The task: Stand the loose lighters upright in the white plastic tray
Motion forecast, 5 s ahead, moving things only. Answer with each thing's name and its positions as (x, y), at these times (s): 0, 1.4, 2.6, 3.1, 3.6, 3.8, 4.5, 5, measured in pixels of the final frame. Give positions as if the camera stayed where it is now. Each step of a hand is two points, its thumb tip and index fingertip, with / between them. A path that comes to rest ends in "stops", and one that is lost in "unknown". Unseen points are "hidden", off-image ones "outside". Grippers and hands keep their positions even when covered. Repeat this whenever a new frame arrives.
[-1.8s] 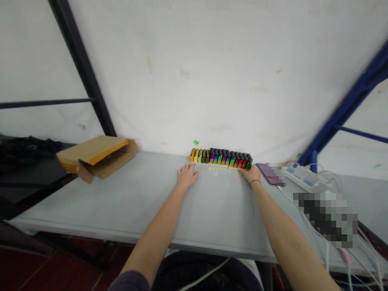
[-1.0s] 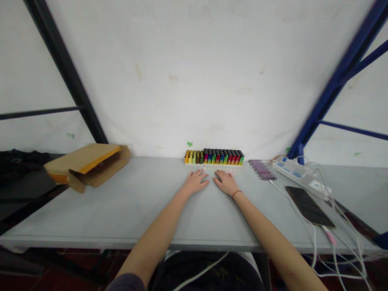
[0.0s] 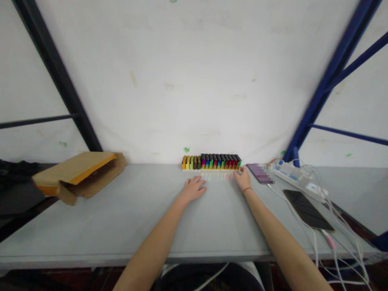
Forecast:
white plastic lighter tray: (231, 163) (226, 184) (206, 185) stops
bunch of rainbow lighters: hidden hidden (193, 179) (192, 180) (178, 171) (169, 170) (175, 167) (175, 168)
left hand: (205, 187)/(206, 182) (213, 193)/(208, 175) (196, 185)/(193, 175) (197, 188)/(194, 181) (182, 170)/(177, 168) (173, 169)/(169, 169) (175, 164)/(170, 163) (172, 170)/(170, 166)
right hand: (234, 172)/(236, 166) (227, 196)/(231, 184) (210, 197)/(212, 181) (211, 198)/(213, 181) (210, 198)/(213, 181) (210, 198)/(213, 181) stops

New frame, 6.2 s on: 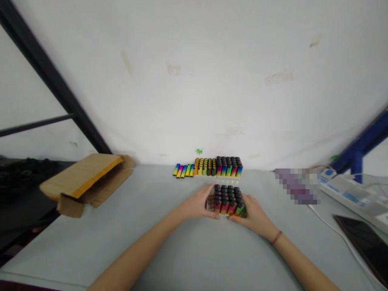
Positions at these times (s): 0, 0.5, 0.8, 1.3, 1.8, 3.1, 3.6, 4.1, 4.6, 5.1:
bunch of rainbow lighters: hidden (214, 196) (213, 195) (202, 181) (189, 187) (186, 188) (184, 185) (182, 185) stops
left hand: (217, 218)/(216, 185) (218, 212)/(218, 188) (218, 202)/(217, 192) (205, 183)/(201, 177) (192, 183)/(184, 181) (193, 200)/(197, 189) (190, 192)/(191, 180) (181, 193)/(180, 184) (192, 194)/(193, 182) (207, 203)/(205, 177)

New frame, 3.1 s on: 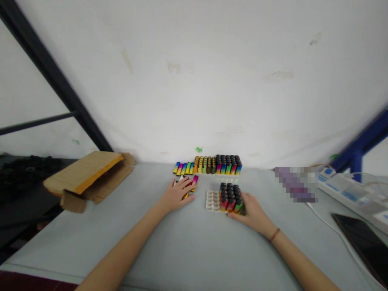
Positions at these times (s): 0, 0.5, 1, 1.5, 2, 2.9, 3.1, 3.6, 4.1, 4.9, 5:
bunch of rainbow lighters: hidden hidden hidden hidden hidden (220, 195) (219, 193) (214, 184) (181, 193) (183, 196) (183, 197)
left hand: (194, 197)/(197, 187) (190, 190)/(191, 178) (182, 191)/(181, 182) (192, 191)/(194, 180) (207, 200)/(205, 175) (226, 205)/(225, 195) (225, 201)/(223, 193) (219, 189)/(216, 184) (184, 200)/(179, 196) (185, 191)/(181, 182) (185, 197)/(184, 185)

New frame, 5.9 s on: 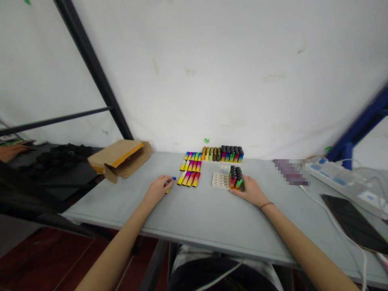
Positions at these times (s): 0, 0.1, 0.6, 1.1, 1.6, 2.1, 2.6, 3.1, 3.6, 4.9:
rainbow lighter: (170, 184) (176, 180) (179, 179) stops
bunch of rainbow lighters: hidden hidden hidden hidden (228, 172) (229, 172) (225, 168) (202, 176) hidden (197, 154)
left hand: (174, 181)/(174, 184) (178, 176)/(177, 179) (196, 190)/(197, 175) (219, 189)/(216, 166) (233, 182)/(231, 169) (231, 177)/(231, 169) (230, 168)/(227, 167) (208, 172)/(206, 173) unknown
right hand: (230, 189)/(235, 175) (230, 189)/(236, 175) (230, 189)/(235, 175) (230, 189)/(235, 174) (229, 189)/(234, 174) (229, 189)/(234, 174) (234, 185)/(240, 174) (217, 194)/(216, 191) (209, 181)/(209, 172) (247, 181)/(246, 180)

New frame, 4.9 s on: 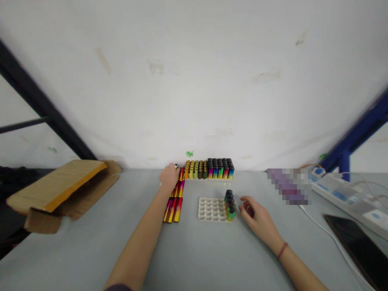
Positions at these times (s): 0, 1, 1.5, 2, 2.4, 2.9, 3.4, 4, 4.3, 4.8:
bunch of rainbow lighters: (179, 172) (171, 176) (173, 174) stops
bunch of rainbow lighters: (230, 205) (230, 205) (230, 205) (230, 205) (230, 201) (229, 200) (224, 195) (176, 181) (180, 186) (180, 189)
left hand: (178, 167)/(173, 169) (171, 190)/(173, 178) (173, 180)/(175, 173) (206, 199)/(205, 177) (239, 216)/(234, 193) (236, 211)/(230, 192) (231, 201)/(224, 187) (180, 185)/(172, 177) (178, 182)/(169, 177) (171, 182)/(167, 181)
right hand: (240, 206)/(239, 203) (239, 208)/(238, 206) (238, 210)/(238, 206) (228, 227)/(228, 196) (226, 224)/(226, 195) (226, 221)/(226, 195) stops

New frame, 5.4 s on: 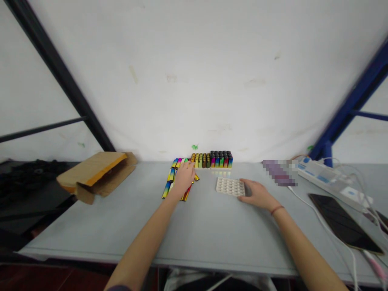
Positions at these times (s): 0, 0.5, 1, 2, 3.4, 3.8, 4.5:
white plastic lighter tray: (230, 187) (252, 178) (244, 171) (221, 165) stops
white plastic lighter tray: (221, 159) (222, 160) (224, 186) hidden (224, 190) stops
bunch of rainbow lighters: hidden hidden hidden (209, 186) (202, 179) (182, 163) (185, 162)
left hand: (193, 169)/(196, 164) (218, 164)/(224, 158) (215, 190)/(226, 184) (214, 190)/(211, 175) (204, 172)/(203, 171) (184, 157)/(183, 161) (186, 158)/(181, 159)
right hand: (240, 197)/(238, 181) (257, 187)/(260, 179) (251, 179)/(250, 174) unknown

